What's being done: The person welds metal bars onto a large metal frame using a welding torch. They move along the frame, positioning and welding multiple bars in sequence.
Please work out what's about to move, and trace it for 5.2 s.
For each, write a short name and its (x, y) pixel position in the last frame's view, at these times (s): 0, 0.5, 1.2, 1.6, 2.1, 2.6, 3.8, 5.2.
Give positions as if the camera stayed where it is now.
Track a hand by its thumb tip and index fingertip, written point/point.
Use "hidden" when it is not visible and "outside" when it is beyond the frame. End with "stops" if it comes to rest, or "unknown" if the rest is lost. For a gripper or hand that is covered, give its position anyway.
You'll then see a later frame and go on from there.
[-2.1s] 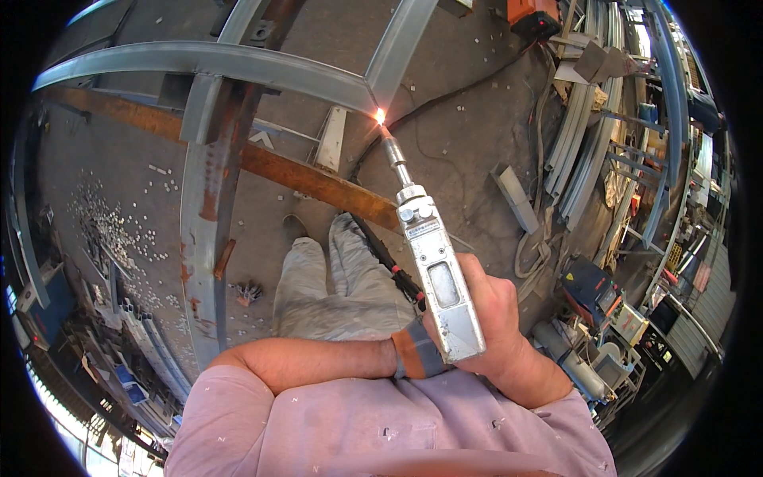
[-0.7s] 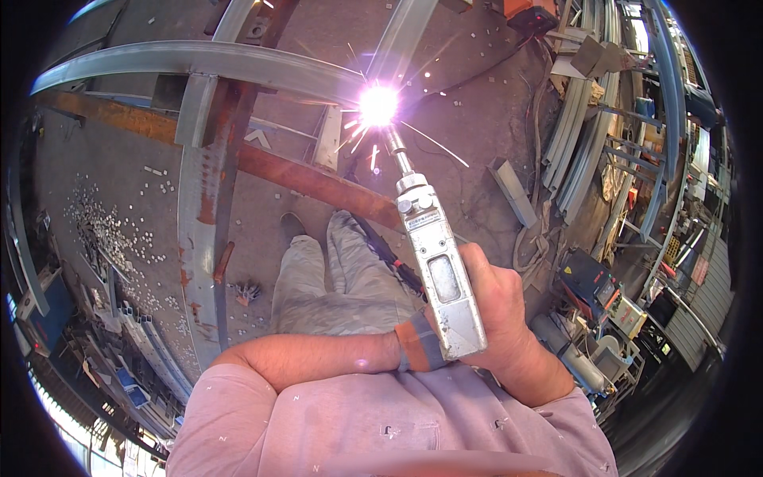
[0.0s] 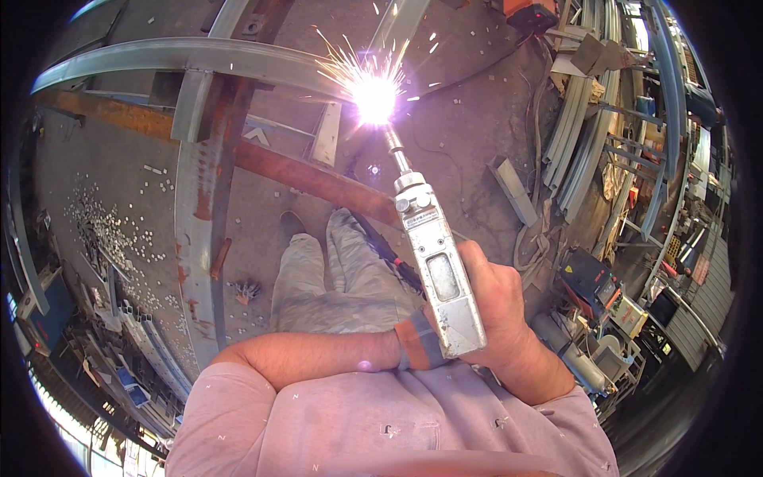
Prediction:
silver welding torch with red hose: (435, 259) (435, 256) (569, 302) (623, 367) (701, 349) hidden outside outside
left hand: (465, 328)/(481, 328) (460, 345)/(471, 339) (447, 331)/(442, 298) (354, 295)/(334, 267) (396, 196)/(354, 191) (407, 185)/(351, 209) (553, 181)/(536, 184) (558, 179)/(537, 181)
right hand: (430, 301)/(447, 264) (433, 298)/(448, 268) (540, 320)/(550, 306) (607, 356)/(609, 351) (697, 331)/(698, 325) unknown

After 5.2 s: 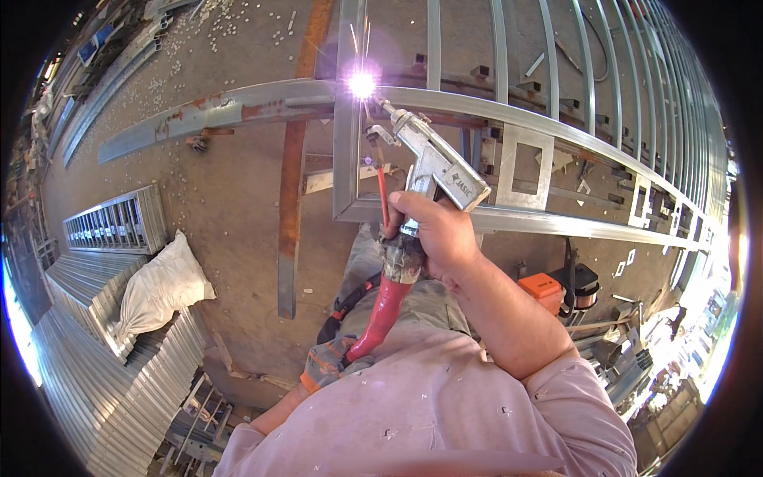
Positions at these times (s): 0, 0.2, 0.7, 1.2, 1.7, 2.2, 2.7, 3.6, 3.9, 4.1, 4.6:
silver welding torch with red hose: (434, 161) (435, 160) (439, 161) (439, 164) (437, 168) (437, 172) (440, 178) (430, 165) (434, 170) (436, 175) (430, 180)
left hand: (367, 362)/(360, 348) (365, 362)/(361, 347) (358, 360)/(366, 346) (361, 362)/(367, 347) (363, 365)/(368, 349) (365, 367)/(369, 350) (368, 366)/(367, 346) (378, 347)/(371, 331) (374, 351)/(370, 332) (373, 355)/(375, 338) (363, 355)/(363, 338)
right hand: (396, 196)/(395, 213) (397, 197)/(396, 215) (399, 199)/(400, 212) (402, 202)/(401, 216) (402, 206)/(402, 224) (401, 210)/(402, 228) (405, 216)/(402, 214) (396, 199)/(397, 210) (396, 205)/(394, 208) (399, 212)/(399, 215) (390, 216)/(392, 218)

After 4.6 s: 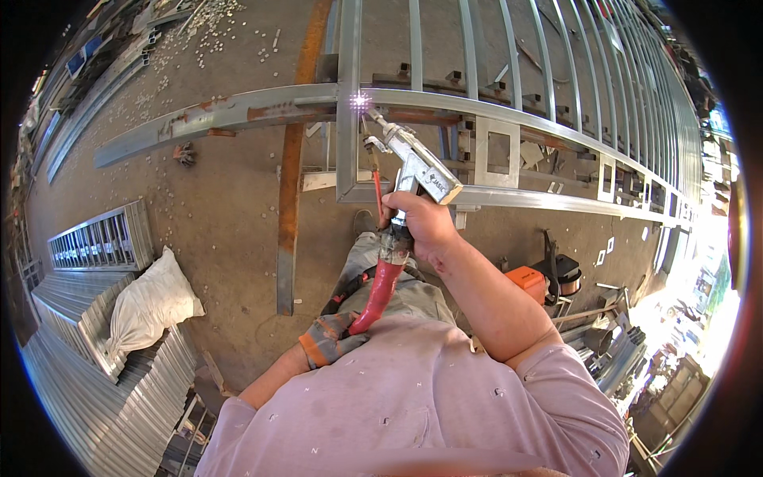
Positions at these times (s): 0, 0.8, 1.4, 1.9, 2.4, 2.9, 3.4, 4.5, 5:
silver welding torch with red hose: (417, 165) (427, 156) (416, 158) (417, 158) (416, 155) (495, 176) (696, 250) (531, 148) (527, 148)
left hand: (365, 341)/(363, 325) (371, 336)/(367, 321) (357, 343)/(361, 325) (356, 338)/(361, 323) (360, 339)/(361, 324) (380, 328)/(385, 306) (370, 292)/(368, 265) (410, 168)/(410, 159) (412, 170)/(413, 163)
right hand: (385, 198)/(387, 200) (392, 190)/(394, 187) (384, 189)/(385, 195) (385, 189)/(387, 193) (386, 186)/(385, 184) (458, 197)/(460, 185) (674, 266)/(679, 245) (554, 178)/(534, 166) (553, 177)/(533, 166)

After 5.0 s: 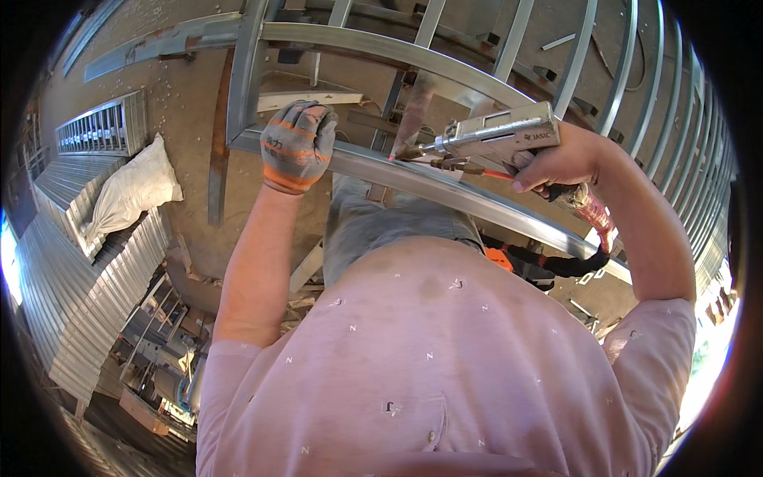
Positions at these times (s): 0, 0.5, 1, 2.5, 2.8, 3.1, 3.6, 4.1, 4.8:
silver welding torch with red hose: (501, 135) (502, 133) (498, 132) (537, 164) (536, 165) (535, 164) (536, 165) (537, 166) (542, 169)
left hand: (329, 118)/(326, 112) (327, 117)/(323, 113) (322, 118)/(318, 111) (313, 117)/(310, 110) (312, 118)/(308, 110) (310, 119)/(307, 111) (307, 118)/(305, 111) stops
right hand: (518, 189)/(502, 160) (519, 189)/(501, 165) (519, 193)/(494, 160) (554, 212)/(538, 185) (552, 213)/(535, 184) (552, 214)/(533, 188) (554, 216)/(534, 187) (556, 217)/(535, 192) (560, 221)/(541, 192)

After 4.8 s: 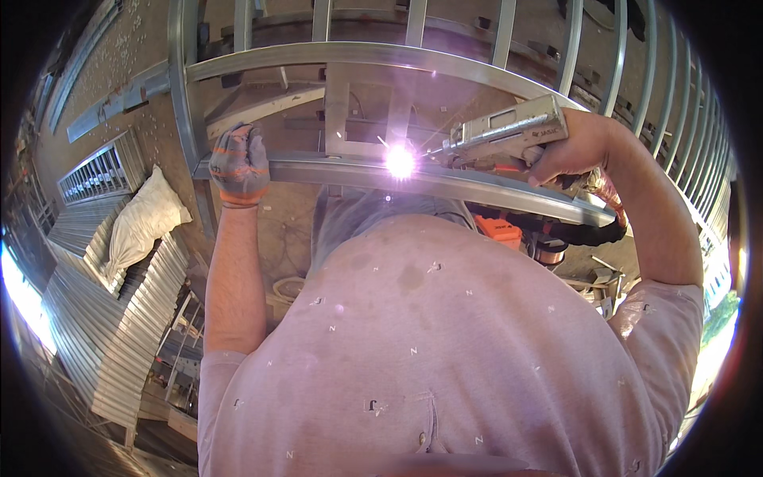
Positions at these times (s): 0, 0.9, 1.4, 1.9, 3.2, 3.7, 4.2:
silver welding torch with red hose: (509, 130) (472, 154) (469, 144) (470, 147) (481, 151) (478, 169) (415, 132)
left hand: (255, 133)/(252, 127) (263, 117)/(260, 112) (273, 110)/(267, 106) (273, 109)/(268, 99) (270, 106)/(266, 102) (273, 108)/(268, 99) (277, 111)/(270, 105)
right hand: (538, 185)/(514, 155) (485, 187)/(493, 161) (483, 176)/(493, 154) (483, 176)/(496, 160) (493, 176)/(502, 159) (485, 195)/(492, 164) (435, 165)/(437, 130)

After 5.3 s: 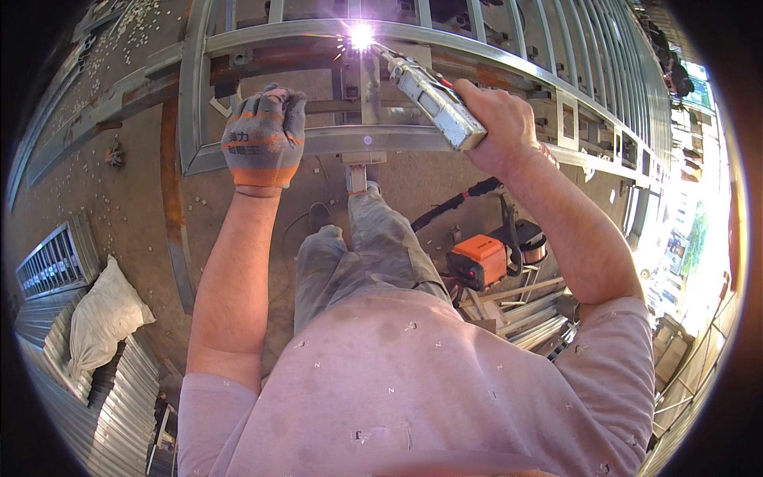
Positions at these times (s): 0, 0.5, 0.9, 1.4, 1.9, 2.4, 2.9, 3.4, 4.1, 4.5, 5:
silver welding torch with red hose: (434, 101) (438, 102) (441, 102) (446, 103) (530, 158) (574, 158) (569, 139) (572, 138) (574, 140) stops
left hand: (299, 97)/(288, 98) (295, 99)/(291, 97) (295, 98)/(290, 97) (298, 100)/(288, 99) (282, 110)/(274, 102) (402, 137)/(406, 122) (456, 133)/(454, 126) stops
right hand: (456, 123)/(460, 100) (459, 122)/(463, 100) (464, 123)/(466, 101) (466, 128)/(468, 103) (538, 175)/(541, 150) (581, 176)/(582, 154) (578, 158)/(577, 133) (580, 154)/(582, 139) stops

